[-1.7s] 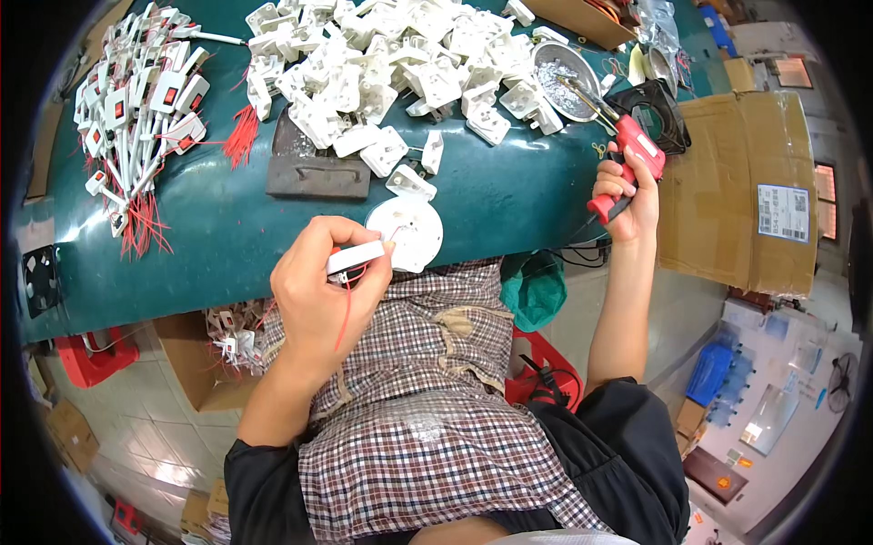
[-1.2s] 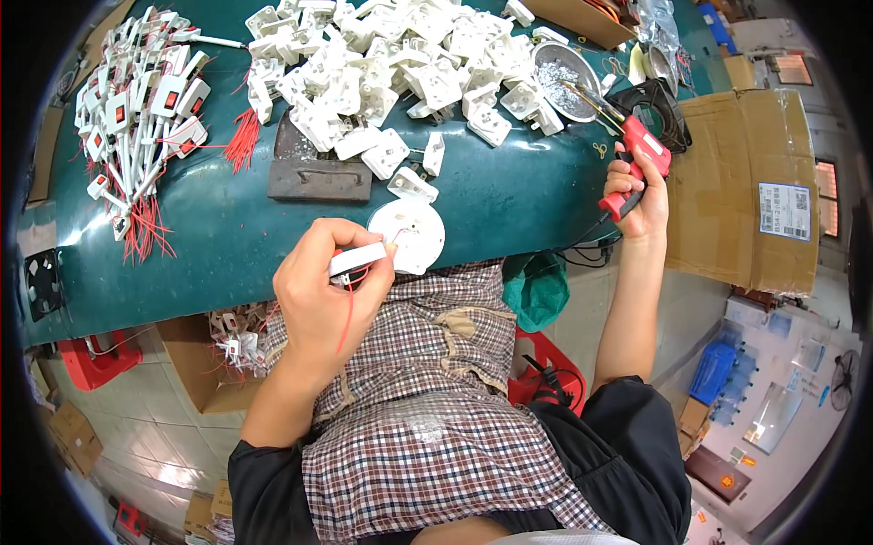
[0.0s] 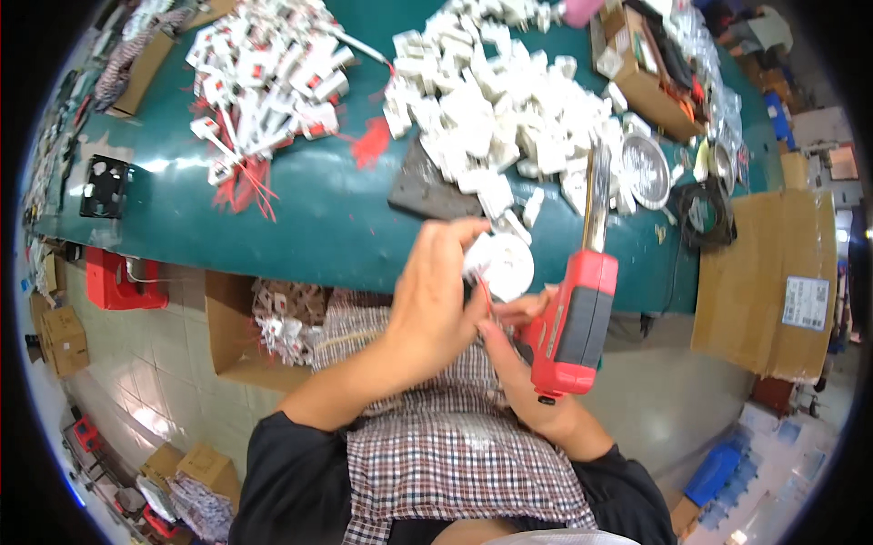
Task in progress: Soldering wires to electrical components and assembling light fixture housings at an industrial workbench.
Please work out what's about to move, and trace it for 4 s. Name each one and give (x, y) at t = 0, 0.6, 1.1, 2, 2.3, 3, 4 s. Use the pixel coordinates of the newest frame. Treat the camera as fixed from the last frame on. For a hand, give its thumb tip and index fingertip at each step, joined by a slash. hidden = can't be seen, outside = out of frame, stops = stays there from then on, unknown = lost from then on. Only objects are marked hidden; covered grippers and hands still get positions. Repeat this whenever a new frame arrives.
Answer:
red soldering gun: (578, 313) (591, 281) (582, 289) (624, 314) (663, 368) (639, 391) (642, 391)
left hand: (476, 282)/(478, 223) (493, 274)/(515, 252) (499, 282)/(501, 271) (501, 280)/(491, 277) (501, 284)/(493, 283) (506, 281)/(499, 279) (507, 285)/(503, 278)
right hand: (475, 328)/(540, 280) (526, 288)/(572, 261) (516, 294)/(557, 267) (542, 333)/(595, 289) (610, 394)/(629, 341) (592, 402)/(599, 393) (597, 398)/(603, 388)

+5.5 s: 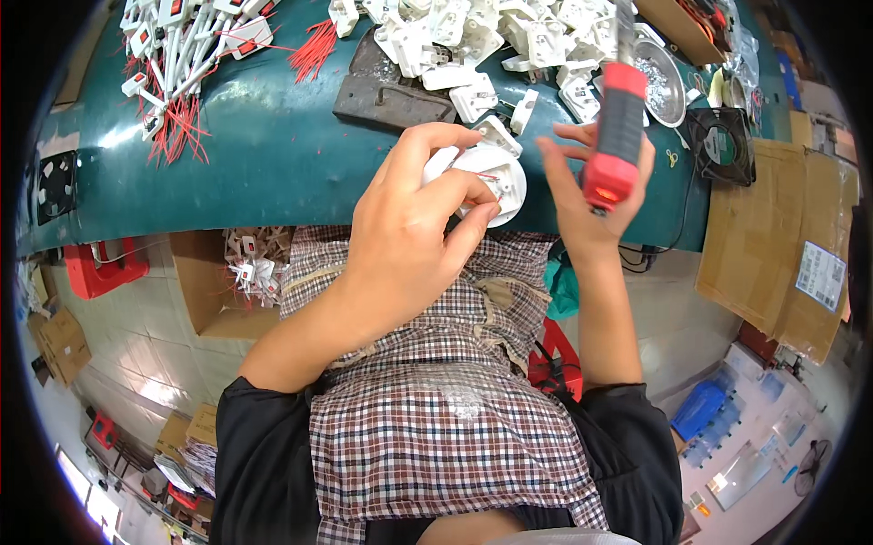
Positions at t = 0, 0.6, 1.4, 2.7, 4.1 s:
red soldering gun: (618, 129) (626, 127) (672, 219) (540, 274) (642, 195)
white switch housing with red wires: (134, 84) (134, 84) (134, 84) (134, 84) (462, 134)
white plug base: (524, 110) (551, 118) (565, 154) (504, 192) (498, 199)
left hand: (478, 208)/(472, 200) (481, 203)/(470, 199) (484, 197)/(474, 192) (167, 177)/(170, 179) (450, 167)/(463, 110)
right hand: (539, 151)/(602, 122) (548, 139)/(603, 115) (575, 182)/(627, 170) (504, 226)/(543, 226) (502, 190)/(562, 145)

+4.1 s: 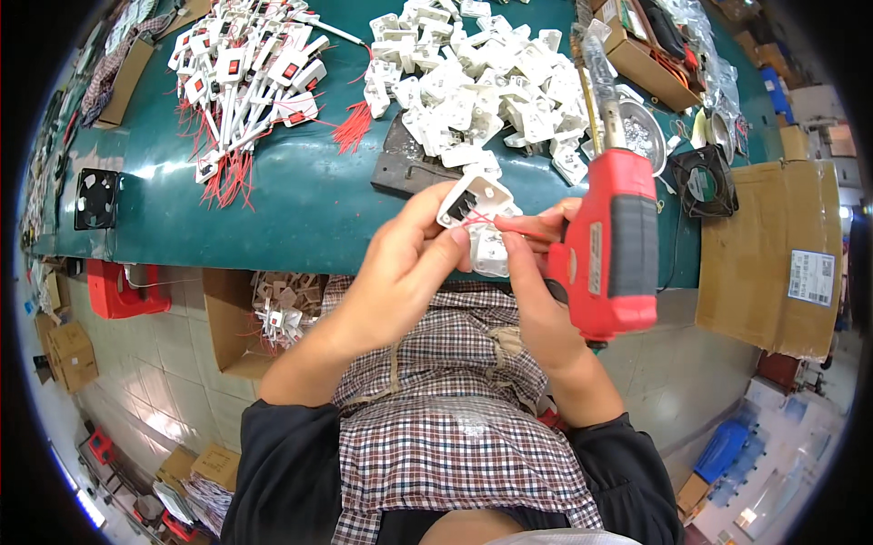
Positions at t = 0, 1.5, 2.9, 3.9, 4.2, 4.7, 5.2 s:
red soldering gun: (612, 238) (626, 245) (656, 345) (619, 358) stops
white switch housing with red wires: (473, 203) (473, 235) (467, 263) stops
left hand: (465, 228)/(474, 184) (487, 265)/(470, 232) (481, 253)/(468, 243) stops
right hand: (505, 246)/(547, 207) (531, 254)/(569, 217) (588, 357)/(605, 321) (568, 368)/(575, 356) (568, 368)/(574, 356) (570, 376)/(580, 360) (572, 375)/(580, 361)

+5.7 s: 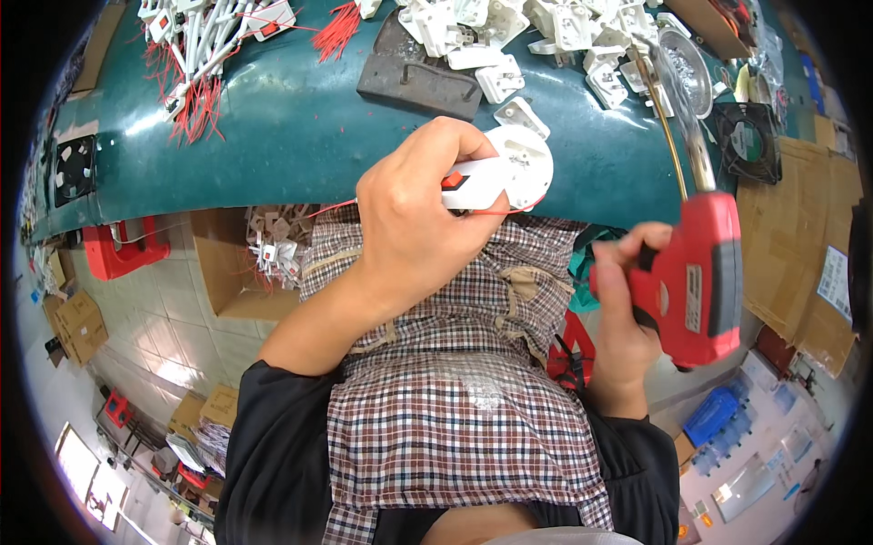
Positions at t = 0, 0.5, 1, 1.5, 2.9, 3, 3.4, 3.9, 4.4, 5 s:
red soldering gun: (697, 277) (653, 214) (641, 214) (629, 206) (669, 336) (668, 339) (672, 340) (672, 341) (813, 366) (616, 87)
white switch housing with red wires: (475, 184) (483, 159) (465, 150) (472, 149) (489, 148) stops
left hand: (494, 175)/(480, 158) (493, 170)/(507, 125) (494, 194)/(499, 179) (496, 183)/(490, 180) (499, 188)/(498, 180) (501, 188)/(499, 181) (506, 191)/(501, 182) unknown
right hand: (595, 266)/(634, 231) (538, 217)/(585, 172) (530, 208)/(576, 170) (535, 208)/(585, 177) (611, 343)/(621, 331) (612, 341)/(626, 330) (618, 342)/(634, 329) (617, 341)/(632, 328) (784, 319)/(785, 318) (605, 116)/(639, 87)

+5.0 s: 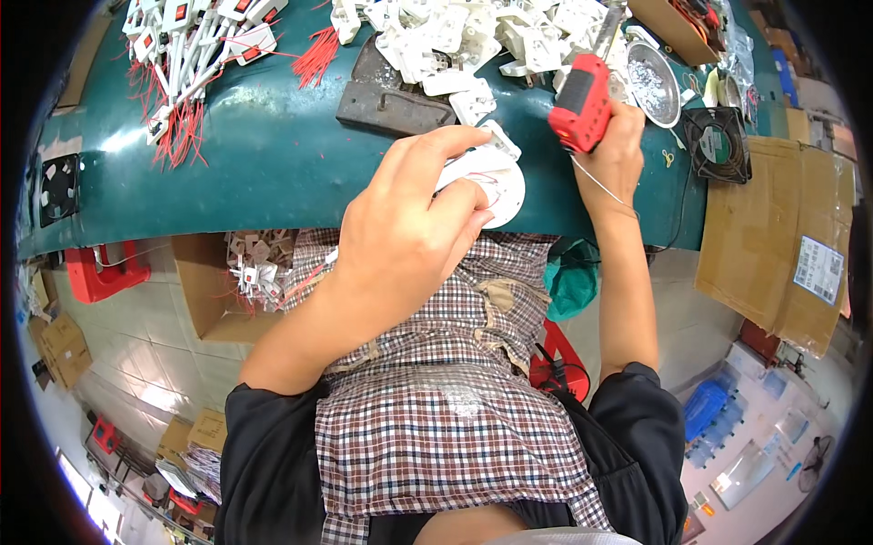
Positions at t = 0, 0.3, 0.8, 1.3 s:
red soldering gun: (584, 101) (602, 99) (649, 227) (482, 253)
white switch housing with red wires: (465, 170) (469, 174) (191, 264) hidden
white plug base: (501, 192) (515, 197) (222, 278) hidden
white plug base: (568, 103) (567, 103) (553, 161) hidden
left hand: (477, 215)/(471, 205) (478, 214)/(476, 204) (210, 291)/(203, 284) (164, 181)/(160, 182)
right hand: (574, 130)/(606, 100) (573, 125)/(612, 98) (546, 190)/(597, 171) (480, 217)/(509, 214)

